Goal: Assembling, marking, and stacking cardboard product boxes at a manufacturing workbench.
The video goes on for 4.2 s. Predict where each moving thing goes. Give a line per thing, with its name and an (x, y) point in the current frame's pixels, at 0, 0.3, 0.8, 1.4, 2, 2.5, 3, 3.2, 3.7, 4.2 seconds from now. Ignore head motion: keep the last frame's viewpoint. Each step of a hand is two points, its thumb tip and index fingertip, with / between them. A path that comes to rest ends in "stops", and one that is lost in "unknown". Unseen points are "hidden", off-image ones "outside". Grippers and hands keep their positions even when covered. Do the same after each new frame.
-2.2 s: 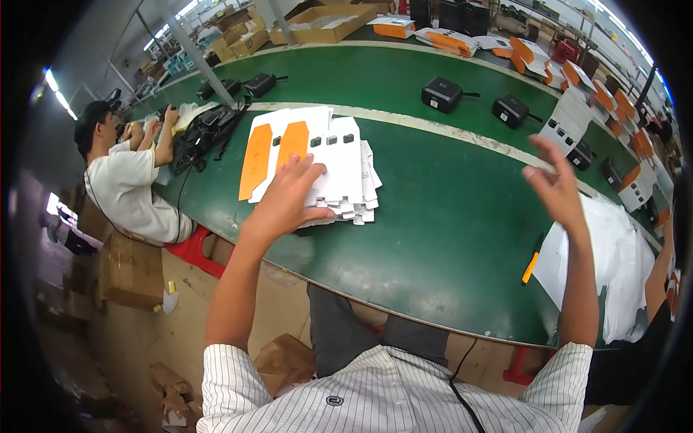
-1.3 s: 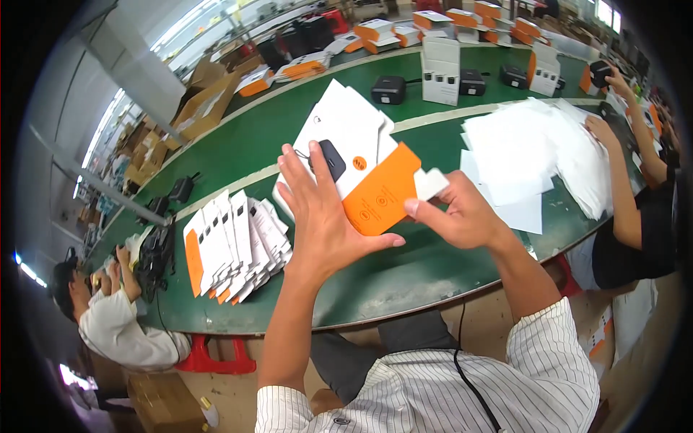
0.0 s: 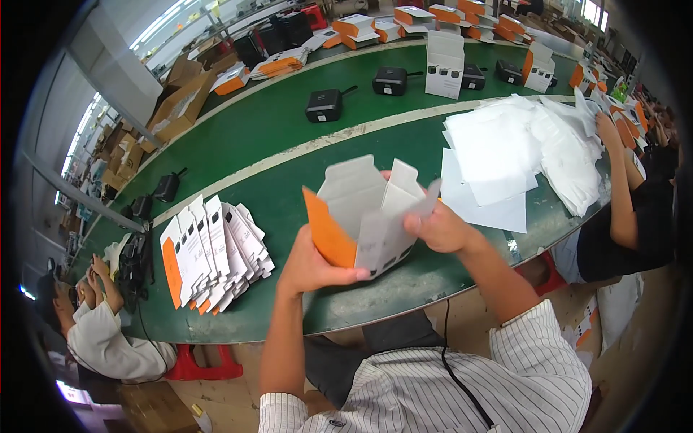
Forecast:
white and orange product box: (368, 220) (355, 208) (345, 217) (335, 239) (283, 165) (321, 94) (357, 85) stops
white and orange product box: hidden hidden hidden hidden hidden (198, 254) (194, 273) (192, 282) (324, 211) (313, 211)
left hand: (368, 278)/(354, 217) (357, 228)/(327, 196) (322, 236)/(328, 220) (337, 248)/(335, 216) (286, 223)/(283, 199) (237, 312)/(197, 263) (227, 294)/(199, 265) (227, 296)/(212, 275) (357, 282)/(217, 213) (361, 265)/(275, 190)
right hand: (396, 224)/(382, 170) (379, 195)/(377, 161) (410, 183)/(364, 168) (359, 235)/(336, 207) (370, 215)/(352, 183) (337, 111)/(340, 87) (346, 163)/(329, 134) (375, 199)/(348, 173) (390, 198)/(375, 185) (388, 263)/(352, 181)

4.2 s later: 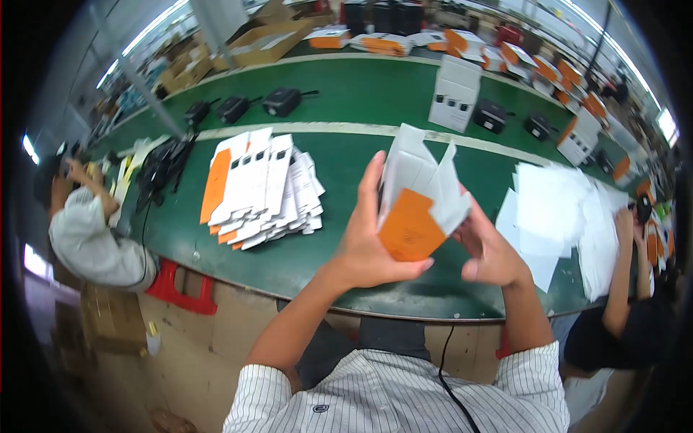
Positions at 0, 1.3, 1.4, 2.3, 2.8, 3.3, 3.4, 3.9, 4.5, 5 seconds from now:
white and orange product box: (420, 195) (431, 240) (424, 234) (432, 70) (452, 89) (388, 126) (327, 167) stops
white and orange product box: hidden hidden hidden (242, 167) (220, 198) (406, 178) (404, 196) (429, 185) (424, 203) (434, 219)
left hand: (428, 262)/(381, 157) (401, 239)/(412, 213) (405, 230)/(406, 195) (321, 234)/(277, 148) (259, 226)/(254, 211) (443, 252)/(323, 117) (446, 257)/(361, 136) (443, 251)/(393, 138) (431, 207)/(406, 179) (423, 220)/(425, 193)
right hand: (463, 270)/(448, 183) (438, 246)/(423, 218) (429, 234)/(416, 203) (436, 88)/(456, 69) (462, 126)/(473, 111) (473, 176)/(462, 160) (465, 195)/(450, 181) (489, 204)/(465, 160) (488, 189)/(467, 179) (488, 204)/(475, 175)

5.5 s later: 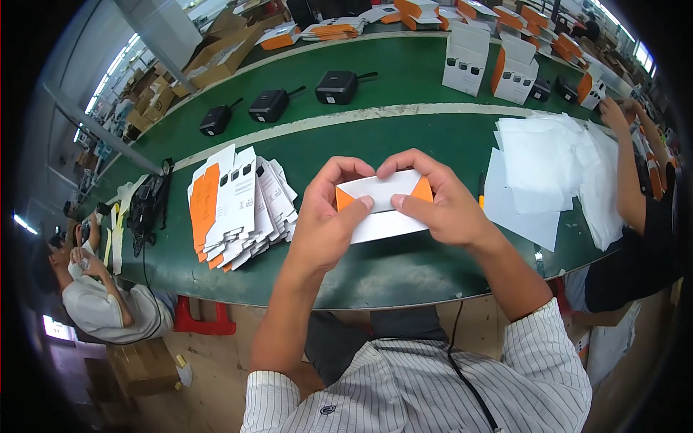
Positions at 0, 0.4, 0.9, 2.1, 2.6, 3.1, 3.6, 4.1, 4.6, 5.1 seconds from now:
white and orange product box: (384, 206) (290, 140) (434, 42) (519, 69) stops
white and orange product box: hidden hidden (215, 194) (385, 201) (376, 205) (378, 203) (383, 199) (377, 223) (338, 165) (413, 60)
left hand: (374, 203)/(369, 167) (310, 184)/(268, 149) (303, 237)/(271, 169) (414, 250)/(340, 146) (396, 251)/(374, 165) (377, 220)/(340, 168) (351, 212)/(353, 187) (357, 231)/(367, 206) (356, 216)/(319, 163) (294, 250)/(249, 175)
right hand: (395, 208)/(380, 174) (415, 161)/(411, 128) (436, 55)/(447, 45) (412, 219)/(378, 191) (414, 204)/(388, 170) (391, 207)/(388, 152) (414, 193)/(390, 147) (421, 223)/(394, 205) (440, 150)/(422, 120) (418, 79)/(442, 60)

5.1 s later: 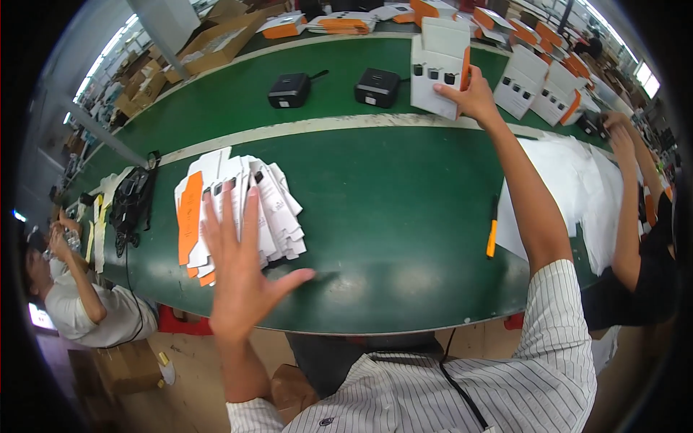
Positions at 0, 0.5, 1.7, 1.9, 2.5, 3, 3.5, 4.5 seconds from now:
white and orange product box: (440, 68) (545, 104) stops
white and orange product box: (206, 214) (218, 211) (426, 227) (417, 214) (413, 235) (398, 252) (319, 141) (484, 84)
white and orange product box: hidden hidden (208, 222) (208, 222) (208, 222) (208, 222) (208, 222) (200, 242)
left hand: (301, 274)/(252, 190) (213, 276)/(215, 243) (417, 293)/(399, 220) (408, 245)/(378, 200) (382, 251)/(379, 211) (391, 255)/(386, 215) (322, 218)/(279, 179) (233, 259)/(229, 240)
right hand: (437, 88)/(462, 70) (400, 130)/(405, 95) (469, 228)/(441, 171) (449, 247)/(439, 177) (458, 223)/(427, 189) (417, 259)/(392, 211) (431, 238)/(408, 193) (411, 190)/(396, 140)

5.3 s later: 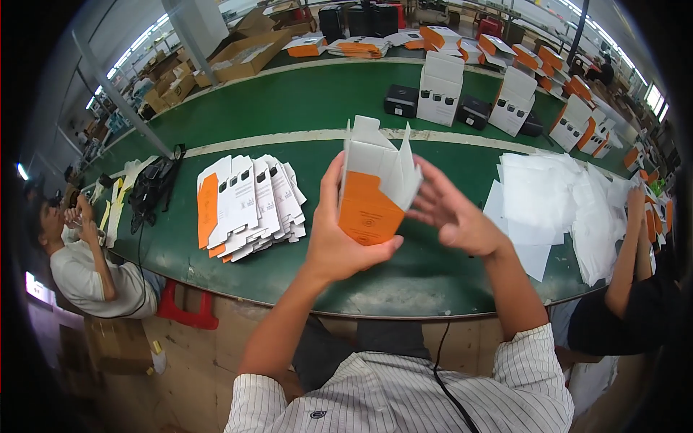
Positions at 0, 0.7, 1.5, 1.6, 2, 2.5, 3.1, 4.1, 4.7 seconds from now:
white and orange product box: (376, 184) (404, 194) (379, 228) (377, 227) (306, 136) (425, 83) (445, 85) stops
white and orange product box: (225, 200) (225, 200) (225, 200) (225, 200) (225, 200) (225, 200) (254, 209) (384, 202) (384, 198)
left hand: (402, 250)/(348, 158) (395, 222)/(370, 192) (376, 231)/(376, 202) (373, 224)/(370, 187) (291, 161)/(282, 154) (263, 246)/(232, 184) (295, 237)/(295, 221) (373, 207)/(356, 182) (362, 208)/(369, 189)
right hand: (440, 231)/(415, 159) (427, 189)/(434, 156) (401, 230)/(386, 204) (391, 224)/(379, 195) (395, 186)/(403, 149) (422, 101)/(440, 83) (328, 220)/(303, 189) (391, 214)/(403, 171) (418, 189)/(395, 164)

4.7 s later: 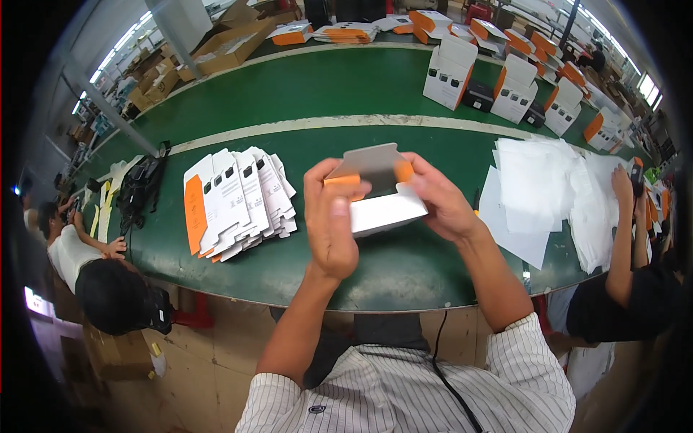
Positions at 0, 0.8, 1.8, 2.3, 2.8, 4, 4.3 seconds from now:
white and orange product box: (376, 192) (372, 192) (457, 74) stops
white and orange product box: (211, 201) (211, 201) (222, 197) (389, 175) (400, 192) (401, 212) (394, 208)
left hand: (354, 204)/(360, 183) (366, 223)/(347, 174) (224, 236)/(224, 214) (407, 245)/(361, 143) (388, 247)/(383, 193) (370, 214)/(387, 204) (396, 210)/(391, 173)
right hand: (412, 181)/(386, 155) (404, 160)/(397, 126) (409, 125)/(422, 101) (408, 198)/(388, 179) (437, 201)/(432, 152) (427, 214)/(412, 184) (404, 204)/(398, 162)

